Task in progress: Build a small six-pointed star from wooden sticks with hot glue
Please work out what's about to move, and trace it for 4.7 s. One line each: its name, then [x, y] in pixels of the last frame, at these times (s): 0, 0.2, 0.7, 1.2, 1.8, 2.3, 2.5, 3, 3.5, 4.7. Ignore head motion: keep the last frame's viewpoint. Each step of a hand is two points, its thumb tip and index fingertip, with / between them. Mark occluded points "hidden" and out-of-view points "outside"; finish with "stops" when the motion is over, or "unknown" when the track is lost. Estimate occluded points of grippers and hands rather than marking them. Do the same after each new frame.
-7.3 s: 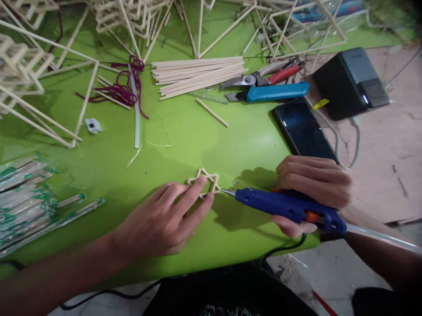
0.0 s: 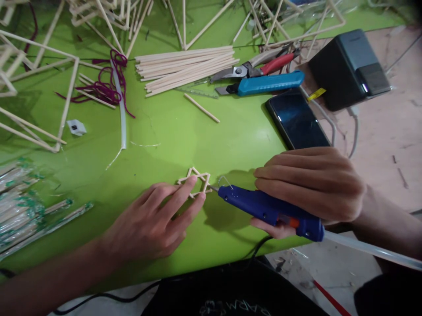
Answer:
blue hot glue gun: [272, 210] [274, 199] [259, 144] [238, 134] [238, 135] [236, 136] [235, 138] [240, 146] [243, 154] [244, 160]
right hand: [253, 212]/[265, 196] [254, 203]/[262, 186] [240, 154]/[259, 155] [214, 130]/[238, 130] [213, 129]/[243, 137] [212, 133]/[246, 137] [211, 138]/[248, 138] [216, 151]/[250, 154] [219, 166]/[244, 159] [222, 172]/[247, 163]

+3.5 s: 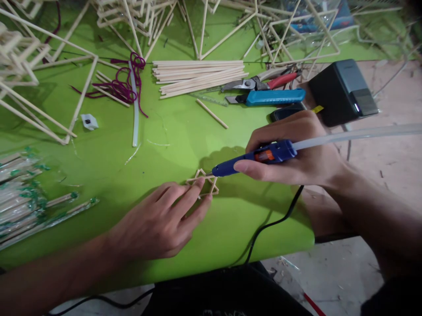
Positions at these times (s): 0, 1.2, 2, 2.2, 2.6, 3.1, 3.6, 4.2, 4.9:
blue hot glue gun: [255, 158] [256, 164] [256, 165] [256, 165] [258, 163] [259, 164] [258, 165] [267, 166] [280, 174]
right hand: [233, 168]/[254, 163] [235, 173]/[257, 167] [237, 171]/[257, 167] [235, 172]/[256, 168] [236, 170]/[258, 168] [236, 172]/[259, 167] [237, 173]/[260, 167] [244, 175]/[266, 169] [258, 183]/[265, 169]

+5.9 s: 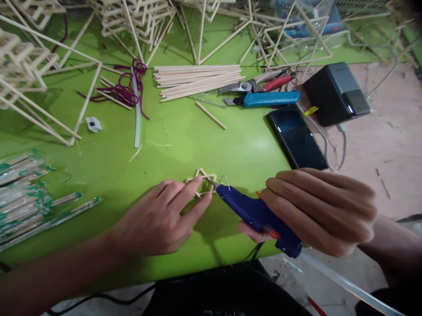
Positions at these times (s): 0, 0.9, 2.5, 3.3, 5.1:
blue hot glue gun: [260, 215] [251, 214] [258, 191] [268, 196] [266, 142]
right hand: [255, 209]/[268, 203] [236, 221]/[263, 205] [236, 201]/[251, 184] [245, 206]/[263, 190] [254, 153]/[256, 145]

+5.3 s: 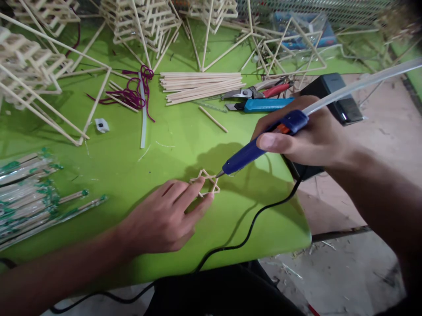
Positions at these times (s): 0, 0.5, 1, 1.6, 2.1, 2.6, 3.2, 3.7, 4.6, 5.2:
blue hot glue gun: [265, 141] [250, 149] [274, 175] [276, 216] [271, 215] [264, 180] [225, 173] [224, 173] [225, 174] [252, 163]
left hand: [193, 214]/[211, 193] [194, 214]/[212, 194] [192, 214]/[210, 195] [190, 213]/[210, 194] [190, 213]/[213, 195] [190, 215]/[212, 196] [190, 216]/[209, 196] [190, 216]/[209, 197] [191, 216]/[210, 198] [198, 204]/[204, 165]
right hand: [251, 144]/[258, 147] [230, 163]/[254, 155] [248, 191]/[259, 168] [261, 223]/[269, 201] [256, 219]/[266, 200] [268, 179]/[263, 171] [235, 182]/[229, 170] [229, 181]/[226, 171] [233, 183]/[229, 173] [235, 172]/[247, 164]

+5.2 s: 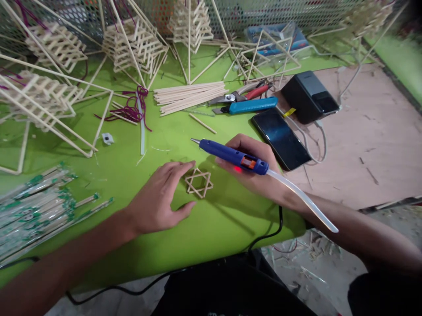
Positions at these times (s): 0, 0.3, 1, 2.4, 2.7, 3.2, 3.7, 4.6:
blue hot glue gun: [234, 157] [239, 155] [245, 153] [242, 161] [236, 165] [230, 176] [230, 182] [226, 176]
left hand: [193, 199]/[195, 163] [191, 195]/[198, 164] [194, 196]/[190, 162] [195, 196]/[191, 169] [199, 196]/[194, 169] [200, 197]/[194, 170] [194, 199]/[191, 175] [191, 200]/[192, 166]
right hand: [221, 166]/[231, 159] [223, 165]/[235, 159] [226, 160]/[238, 156] [222, 170]/[231, 163] [216, 179]/[226, 167] [214, 190]/[222, 177] [217, 193]/[221, 179] [216, 190]/[217, 175]

